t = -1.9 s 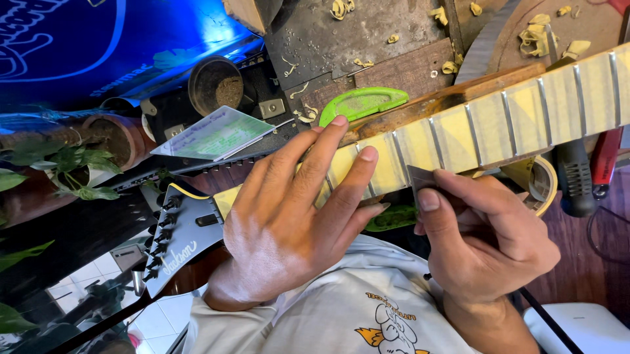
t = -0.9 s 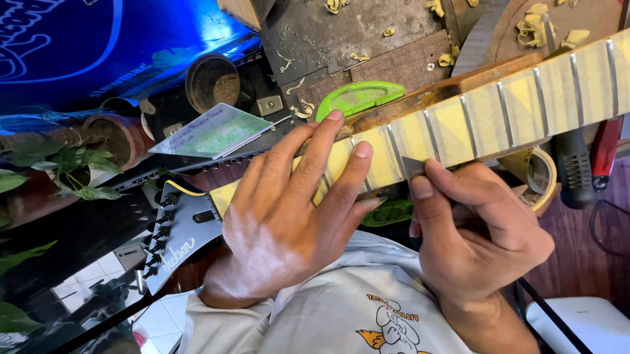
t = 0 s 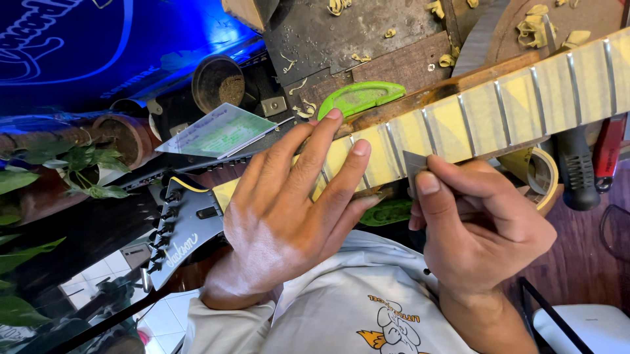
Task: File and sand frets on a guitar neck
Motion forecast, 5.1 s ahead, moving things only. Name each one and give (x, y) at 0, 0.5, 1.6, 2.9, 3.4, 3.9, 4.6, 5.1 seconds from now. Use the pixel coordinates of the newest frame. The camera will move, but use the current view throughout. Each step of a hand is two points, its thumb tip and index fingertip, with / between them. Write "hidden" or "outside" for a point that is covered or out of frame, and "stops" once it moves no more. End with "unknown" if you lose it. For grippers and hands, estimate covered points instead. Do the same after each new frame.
small folded grey sandpaper piece: (414, 165) (411, 166) (420, 169) (411, 174) (411, 170) (495, 196) (605, 189) outside
left hand: (381, 197)/(365, 147) (380, 198)/(365, 148) (381, 198)/(366, 146) (379, 197)/(365, 146) (379, 198)/(365, 146) (381, 180)/(399, 153) (341, 204)/(366, 217) (340, 209)/(370, 220)
right hand: (425, 172)/(436, 163) (421, 164)/(430, 169) (433, 176)/(442, 164) (420, 175)/(433, 172) (421, 173)/(432, 166) (510, 202)/(522, 193) (595, 211)/outside outside

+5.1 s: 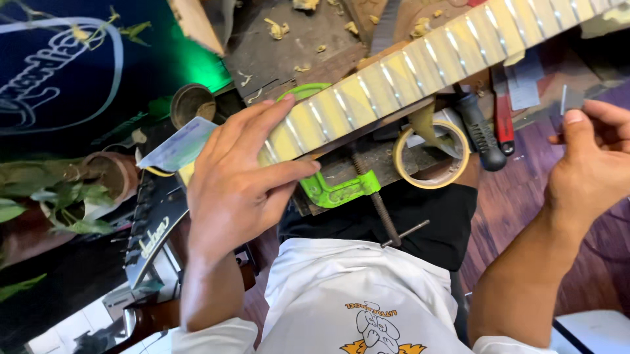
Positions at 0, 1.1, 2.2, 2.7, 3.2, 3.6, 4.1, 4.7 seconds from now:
small folded grey sandpaper piece: (571, 100) (562, 72) stops
yellow-backed sandpaper strip: (424, 124) (424, 124) (483, 238) (373, 249) (363, 221) (366, 228) (366, 230) (357, 229)
left hand: (290, 170)/(314, 175) (259, 159)/(268, 159) (261, 209)/(269, 208) (338, 227)/(340, 214) (349, 235)/(360, 228) (351, 245)/(365, 243) (352, 245)/(362, 249) (341, 250)/(355, 242)
right hand: (574, 112)/(585, 106) (473, 135)/(470, 129) (460, 209)/(482, 181) (378, 226)/(392, 205) (395, 243)/(386, 229) (394, 254)/(386, 239) (392, 257)/(382, 237) (382, 253)/(386, 246)

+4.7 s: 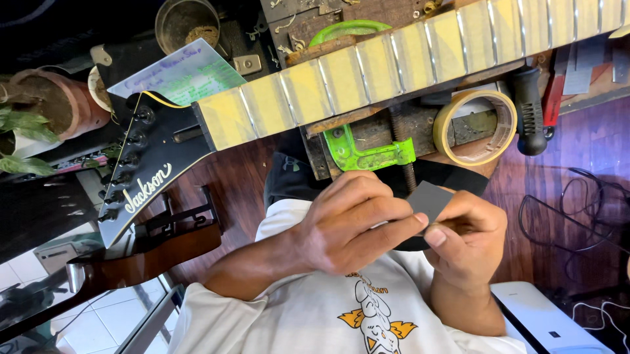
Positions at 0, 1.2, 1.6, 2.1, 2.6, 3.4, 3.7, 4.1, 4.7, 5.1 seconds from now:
yellow-backed sandpaper strip: (429, 205) (424, 247) (432, 242) (363, 230) (374, 250) (377, 167) (363, 149) (350, 122) (365, 151) (365, 152)
left hand: (408, 225)/(421, 218) (400, 235)/(406, 223) (392, 227)/(398, 207) (313, 182)/(333, 187) (335, 197)/(361, 203) (263, 121)/(233, 59) (267, 124)/(238, 65) (265, 125)/(238, 65) (267, 128)/(242, 70) (269, 131)/(243, 71)
right hand: (430, 231)/(428, 224) (401, 239)/(422, 202) (423, 235)/(426, 204) (397, 201)/(357, 180) (378, 223)/(369, 201) (378, 106)/(393, 98) (370, 100)/(388, 88) (362, 79)/(377, 52) (373, 103)/(386, 87) (369, 108)/(388, 90)

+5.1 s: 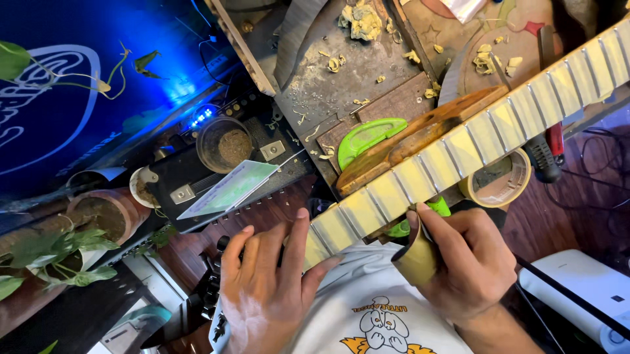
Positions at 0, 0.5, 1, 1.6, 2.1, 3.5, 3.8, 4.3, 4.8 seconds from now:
yellow-backed sandpaper strip: (416, 256) (416, 255) (390, 224) (406, 240) (420, 258) (431, 260) (385, 216) (392, 231) (411, 250)
right hand: (409, 217)/(421, 203) (411, 220)/(423, 203) (396, 189)/(402, 174) (402, 203)/(408, 186) (410, 213)/(422, 199) (420, 213)/(423, 206) (391, 183)/(397, 165) (395, 193)/(402, 176) (406, 212)/(417, 199)

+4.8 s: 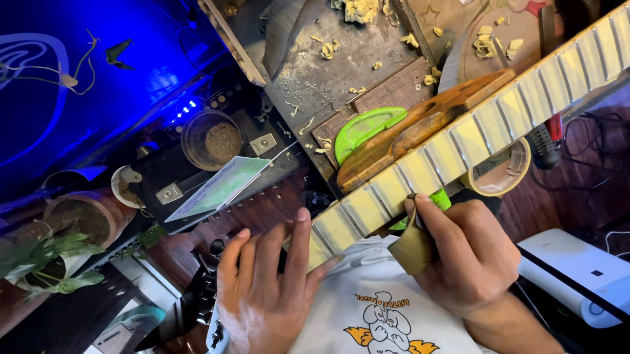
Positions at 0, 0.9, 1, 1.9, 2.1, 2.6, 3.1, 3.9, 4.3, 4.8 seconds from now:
yellow-backed sandpaper strip: (412, 246) (379, 211) (390, 225) (417, 248) (373, 208) (418, 251) (428, 254) (427, 253) (437, 253) (382, 211)
right hand: (406, 206)/(418, 192) (401, 189)/(398, 164) (396, 188)/(401, 166) (409, 209)/(420, 194) (384, 177)/(392, 154) (411, 211)/(417, 195) (415, 214)/(433, 202) (414, 219)/(422, 192) (419, 219)/(425, 193) (407, 188)/(408, 163)

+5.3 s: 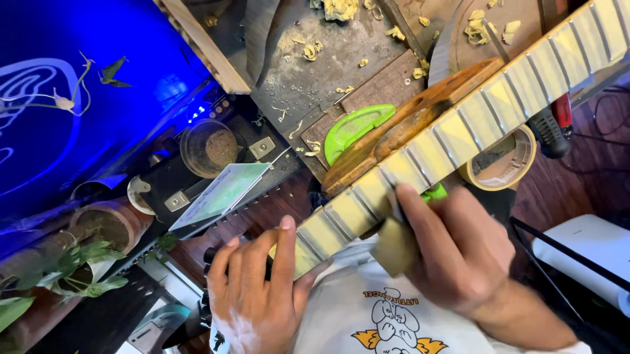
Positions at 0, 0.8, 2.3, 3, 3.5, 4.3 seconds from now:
yellow-backed sandpaper strip: (394, 244) (420, 252) (428, 256) (377, 230) (414, 256) (375, 214)
right hand: (404, 209)/(399, 181) (400, 210)/(411, 191) (413, 207)/(415, 199) (381, 187)/(384, 166) (403, 220)/(412, 201) (379, 180)/(379, 157)

